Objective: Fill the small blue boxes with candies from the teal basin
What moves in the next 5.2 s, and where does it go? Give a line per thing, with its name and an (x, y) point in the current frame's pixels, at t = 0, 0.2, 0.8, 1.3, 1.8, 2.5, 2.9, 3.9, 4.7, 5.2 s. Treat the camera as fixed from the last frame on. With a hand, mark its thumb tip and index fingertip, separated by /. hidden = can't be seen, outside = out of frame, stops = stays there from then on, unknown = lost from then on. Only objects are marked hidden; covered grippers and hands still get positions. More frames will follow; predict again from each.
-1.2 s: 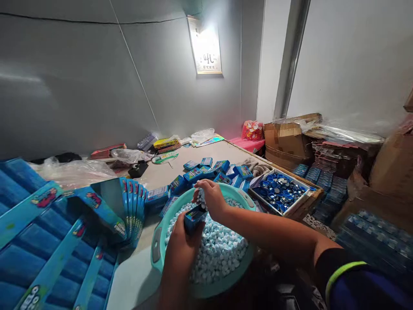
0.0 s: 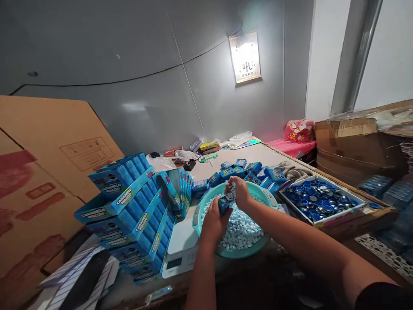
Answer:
small blue candy box: (225, 203) (224, 203) (227, 204) (221, 203) (221, 204) (213, 204) (217, 203) (224, 203) stops
handful of pale blue candies: hidden hidden hidden hidden hidden hidden (235, 212) (229, 189) stops
left hand: (230, 209)/(223, 199) (230, 207)/(224, 198) (228, 208)/(226, 199) (225, 204)/(221, 199) (223, 205)/(219, 201) (219, 205)/(211, 201) (223, 203)/(216, 198) (227, 203)/(224, 195) (229, 203)/(225, 197) (230, 202)/(225, 200)
right hand: (231, 178)/(230, 184) (229, 177)/(229, 184) (226, 174)/(225, 182) (221, 182)/(215, 182) (226, 193)/(221, 196) (232, 234)/(234, 213) (233, 217)/(235, 216) (228, 179)/(228, 182) (228, 175)/(229, 182) (225, 172)/(224, 188)

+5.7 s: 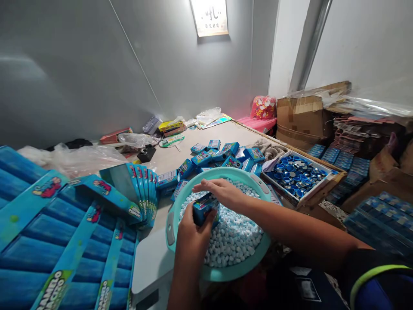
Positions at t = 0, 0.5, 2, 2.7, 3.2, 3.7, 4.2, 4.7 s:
small blue candy box: (205, 208) (205, 206) (203, 209) (145, 260) (152, 257) (152, 257) (147, 250) (201, 206)
left hand: (214, 207)/(204, 203) (213, 207)/(202, 200) (210, 211)/(199, 200) (154, 256)/(131, 263) outside outside (161, 249)/(113, 252) (201, 210)/(183, 193)
right hand: (199, 178)/(194, 194) (200, 178)/(195, 174) (202, 187)/(195, 178) (219, 265)/(205, 239) (219, 224)/(221, 229) (208, 222)/(208, 220) (221, 247)/(221, 241) (206, 181)/(211, 187)

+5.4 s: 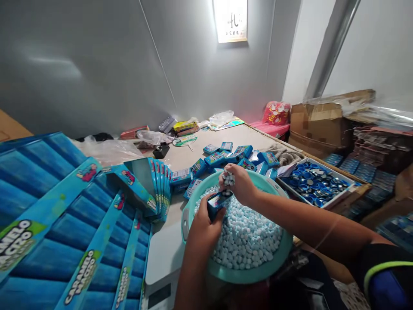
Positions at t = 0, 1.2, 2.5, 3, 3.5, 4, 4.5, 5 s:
small blue candy box: (218, 203) (216, 198) (168, 243) (168, 243) (168, 243) (161, 240) (190, 217) (164, 244)
left hand: (223, 208)/(216, 193) (224, 202)/(208, 185) (190, 291)/(183, 303) outside outside (174, 239)/(146, 239) (185, 230)/(193, 209) (180, 240)/(152, 241)
right hand: (226, 169)/(227, 174) (231, 161)/(232, 168) (224, 247)/(212, 231) (230, 231)/(233, 238) (229, 219)/(228, 220) (211, 201)/(211, 198) (212, 194)/(212, 188) (214, 206)/(212, 194)

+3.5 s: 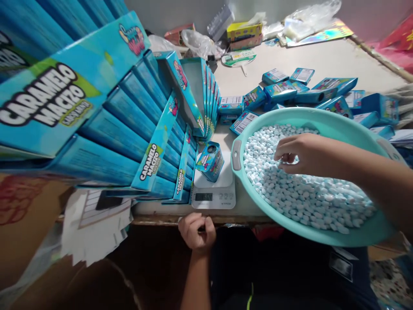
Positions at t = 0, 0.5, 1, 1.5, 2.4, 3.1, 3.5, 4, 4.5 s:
small blue candy box: (210, 161) (205, 155) (243, 143) (208, 159) (215, 165) (215, 165) (210, 159) (223, 141) (202, 162)
left hand: (206, 219)/(206, 225) (218, 158)/(192, 149) (235, 153)/(252, 134) (224, 162)/(197, 152) (145, 216)/(143, 228) (157, 218)/(156, 228) (222, 162)/(184, 147) (228, 157)/(244, 135) (210, 162)/(189, 154)
right hand: (279, 162)/(279, 162) (270, 133)/(269, 130) (275, 125)/(273, 118) (271, 141)/(269, 127) (278, 163)/(280, 163) (275, 148)/(273, 148) (272, 132)/(270, 113) (276, 129)/(274, 109) (268, 144)/(266, 141)

